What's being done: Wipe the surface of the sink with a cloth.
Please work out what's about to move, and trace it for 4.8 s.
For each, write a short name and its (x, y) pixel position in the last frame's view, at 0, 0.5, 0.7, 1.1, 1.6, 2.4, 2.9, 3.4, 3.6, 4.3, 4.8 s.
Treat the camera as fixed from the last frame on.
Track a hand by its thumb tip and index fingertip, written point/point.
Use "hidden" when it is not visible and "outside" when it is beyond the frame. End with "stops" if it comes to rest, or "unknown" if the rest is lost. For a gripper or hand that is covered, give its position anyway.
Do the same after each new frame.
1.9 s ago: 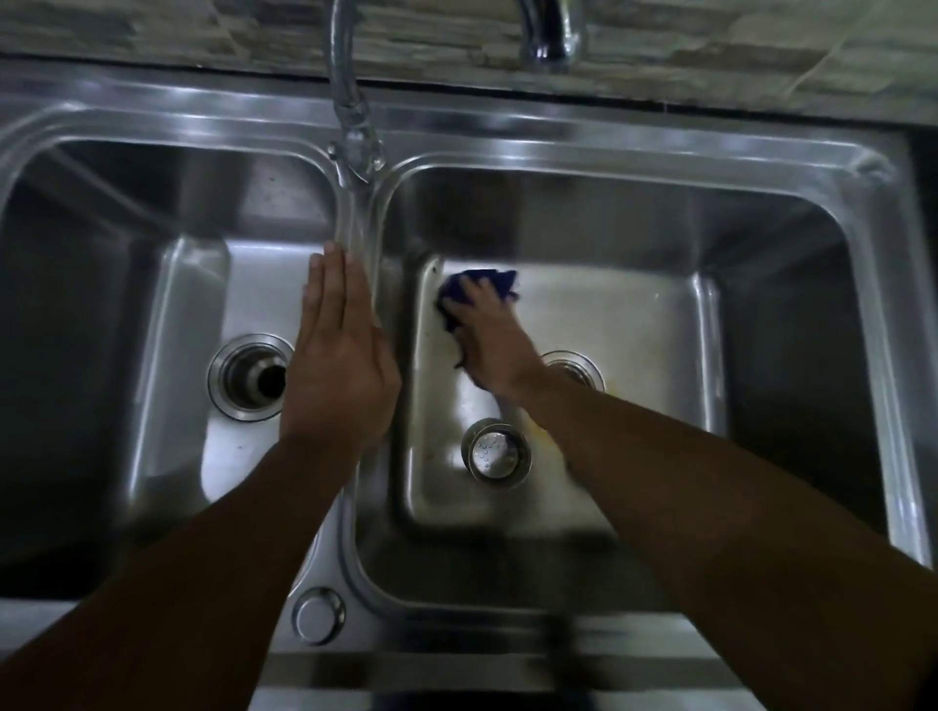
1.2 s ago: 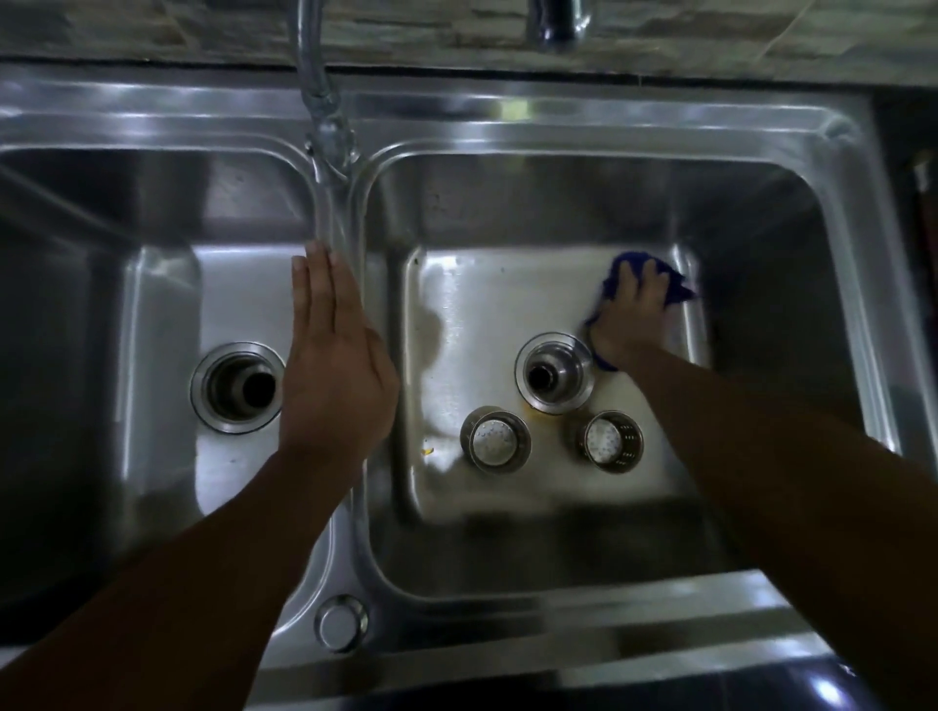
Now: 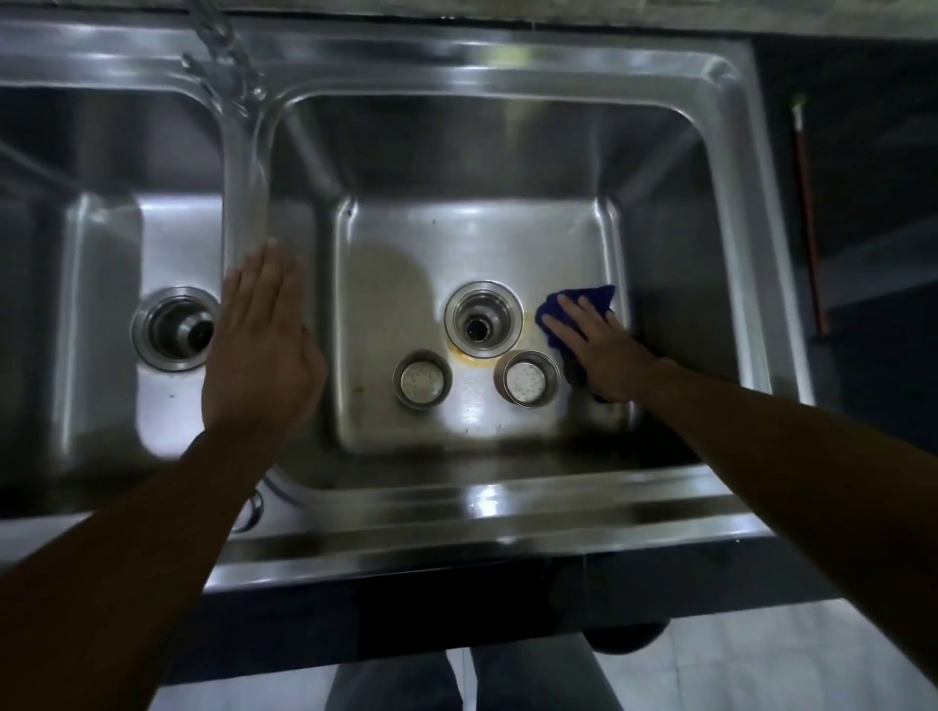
blue cloth: (575, 318) (578, 321) (594, 318) (594, 321) (584, 336) (514, 382) (528, 390) (607, 341) (596, 321) (555, 362) (567, 380)
metal drain strainer basket: (526, 380) (526, 380) (526, 380) (526, 380) (501, 346) (351, 316) (351, 320) (471, 308) (491, 313) (538, 310) (540, 324)
left hand: (292, 321)/(287, 257) (311, 320)/(292, 258) (409, 344)/(396, 274) (532, 417)/(525, 328) (507, 387)/(488, 319) (360, 357)/(335, 293) (365, 357)/(329, 297) (482, 347)/(455, 282) (494, 352)/(473, 286) (544, 350)/(544, 292) (542, 366)/(548, 306)
right hand: (588, 368)/(551, 312) (592, 372)/(556, 317) (592, 353)/(564, 299) (591, 339)/(566, 295) (591, 359)/(561, 321) (552, 406)/(500, 396) (557, 417)/(507, 402) (587, 380)/(585, 366) (583, 348)/(573, 297) (561, 356)/(532, 304) (578, 374)/(535, 333)

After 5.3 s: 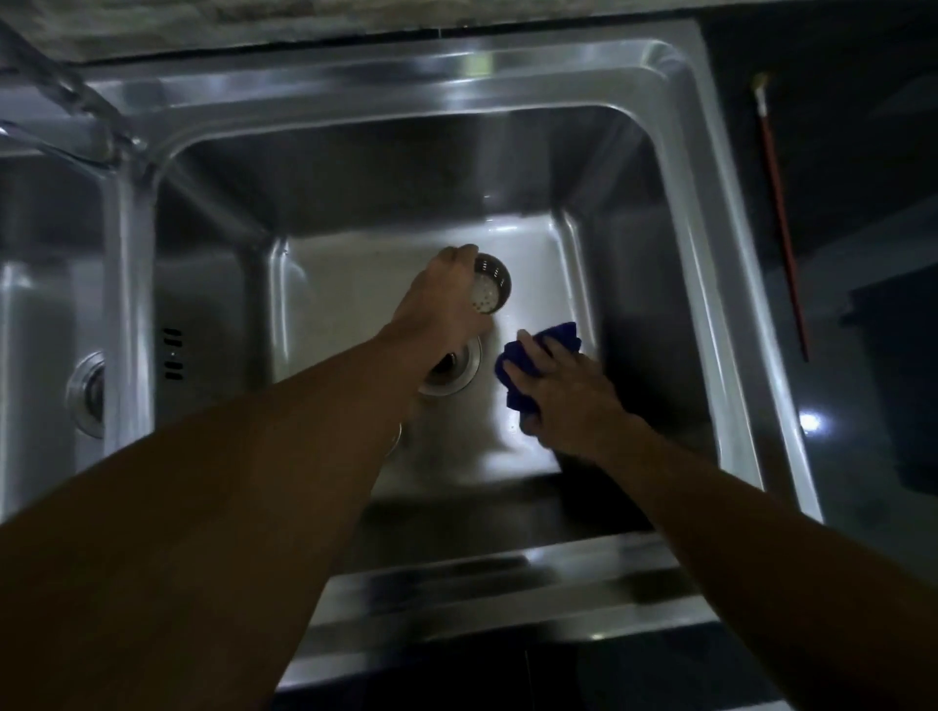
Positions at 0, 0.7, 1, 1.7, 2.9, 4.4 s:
blue cloth: (536, 364) (532, 360) (529, 359) (455, 399) (340, 438) (374, 390)
metal drain strainer basket: (485, 284) (506, 263) stops
metal drain strainer basket: (393, 435) (393, 435) (393, 435) (332, 391) (274, 332) (290, 342)
left hand: (490, 323)/(474, 249) (530, 299)/(486, 223) (427, 334)/(406, 284) (327, 422)/(320, 358) (264, 376)/(265, 287) (293, 390)/(290, 315)
right hand: (523, 413)/(509, 358) (507, 413)/(498, 354) (535, 415)/(495, 354) (480, 434)/(419, 405) (344, 486)/(298, 476) (377, 385)/(359, 330)

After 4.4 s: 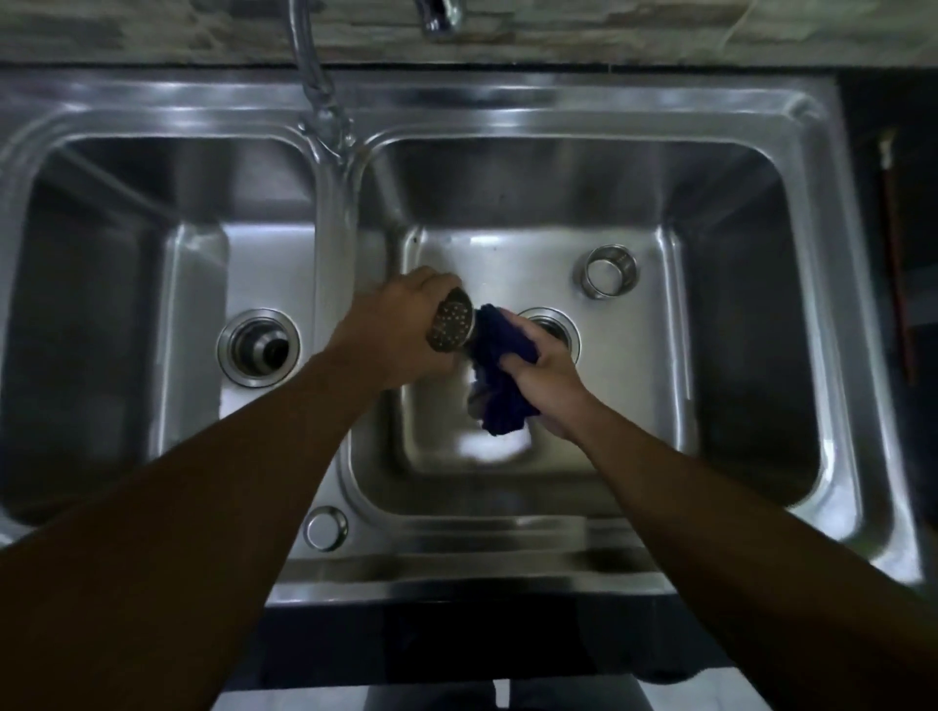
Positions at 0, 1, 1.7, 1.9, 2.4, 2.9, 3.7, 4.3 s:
blue cloth: (501, 369) (537, 386) (501, 399) (500, 399) (458, 421) (517, 413) (688, 403) (934, 463)
metal drain strainer basket: (451, 320) (451, 322) (497, 276) (497, 275) (489, 277) stops
left hand: (460, 360)/(455, 296) (446, 359)/(461, 306) (500, 307)/(499, 237) (506, 309)/(494, 229) (416, 388)/(433, 350) (507, 458)/(504, 405) (766, 439)/(757, 441) outside
right hand: (505, 365)/(493, 316) (543, 383)/(520, 344) (499, 439)/(474, 396) (498, 438)/(474, 396) (482, 435)/(453, 392) (537, 451)/(526, 406) (846, 494)/(817, 443) outside

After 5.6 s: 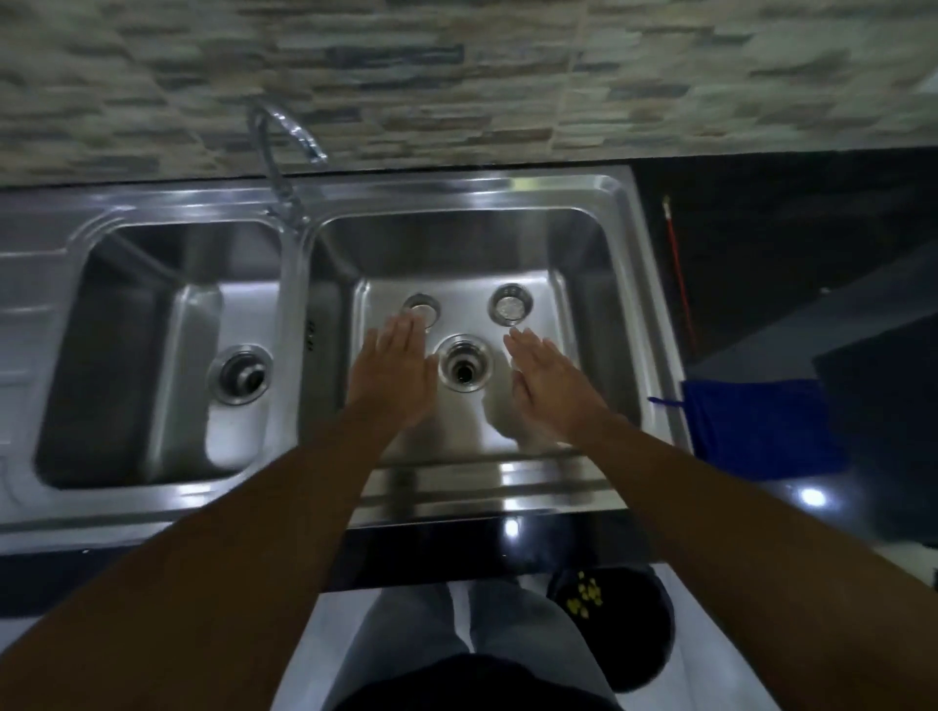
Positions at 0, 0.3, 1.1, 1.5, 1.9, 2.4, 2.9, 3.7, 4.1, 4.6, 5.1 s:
metal drain strainer basket: (510, 303) (510, 303) (501, 303) (471, 333) (457, 358) (451, 356) stops
metal drain strainer basket: (421, 311) (421, 311) (421, 311) (421, 311) (421, 311) (421, 311) (412, 313) (323, 306) (201, 339) (226, 372) (234, 379)
left hand: (431, 352)/(416, 312) (335, 329)/(322, 288) (331, 319)/(318, 284) (329, 318)/(319, 282) (330, 317)/(318, 281) (328, 317)/(317, 284) (328, 316)/(313, 281) (193, 349)/(193, 316) (59, 380)/(38, 350) (54, 385)/(41, 353) (53, 387)/(39, 353)
right hand: (519, 373)/(511, 335) (469, 353)/(470, 314) (491, 315)/(506, 281) (459, 357)/(465, 312) (448, 377)/(454, 338) (436, 367)/(446, 334) (397, 328)/(416, 281) (299, 330)/(312, 277) (179, 367)/(180, 309) (216, 392)/(204, 347) (229, 402)/(213, 356)

